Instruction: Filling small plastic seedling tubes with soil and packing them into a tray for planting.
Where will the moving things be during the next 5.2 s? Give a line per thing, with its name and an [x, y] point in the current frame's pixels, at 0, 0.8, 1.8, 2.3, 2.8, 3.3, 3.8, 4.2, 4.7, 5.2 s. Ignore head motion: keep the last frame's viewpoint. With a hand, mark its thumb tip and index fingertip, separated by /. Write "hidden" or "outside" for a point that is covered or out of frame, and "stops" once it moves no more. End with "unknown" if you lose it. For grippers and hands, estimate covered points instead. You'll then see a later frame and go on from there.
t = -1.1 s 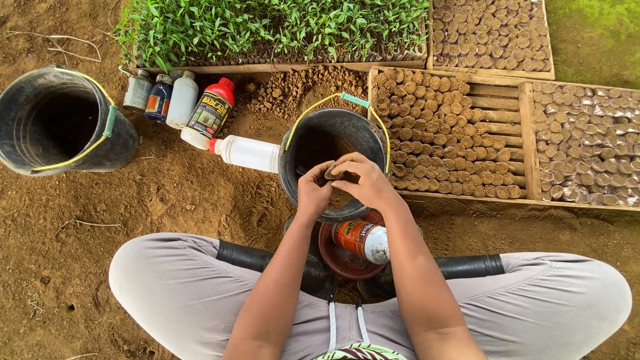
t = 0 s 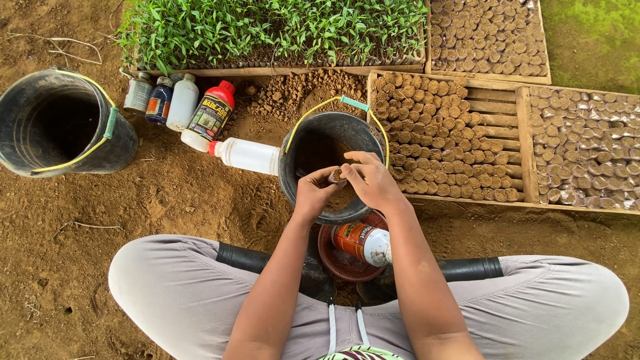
small soil-filled plastic seedling tube: [336, 176] [335, 180] [339, 179] [340, 179] [338, 179] [340, 180] [339, 179] [345, 176] [340, 157] [343, 150]
left hand: [343, 185]/[336, 168] [341, 185]/[341, 172] [342, 187]/[343, 175] [346, 187]/[345, 174] [345, 186]/[343, 174] [347, 191]/[345, 177] [346, 189]/[342, 176] [349, 189]/[344, 172] [346, 167]/[339, 151] [350, 160]/[342, 143]
right hand: [344, 162]/[349, 184] [340, 172]/[345, 181] [337, 180]/[338, 178] [344, 179]/[345, 181] [342, 182]/[340, 182] [347, 181]/[347, 182] [348, 166]/[342, 169] [331, 212]/[337, 206] [339, 193]/[339, 189] [409, 99]/[384, 119]

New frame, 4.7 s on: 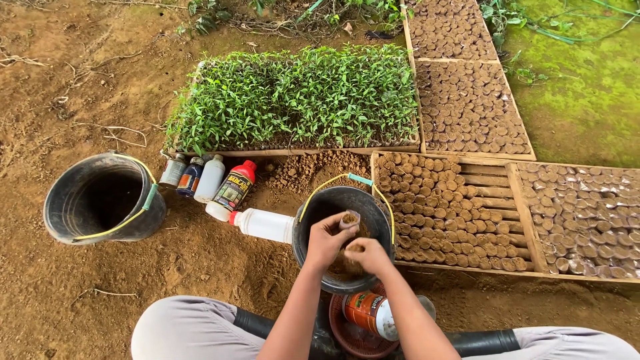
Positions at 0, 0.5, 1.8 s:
small soil-filled plastic seedling tube: [349, 220] [351, 214] [362, 214]
right hand: [348, 255]/[348, 251] [408, 171]/[387, 188] [388, 168]/[380, 196]

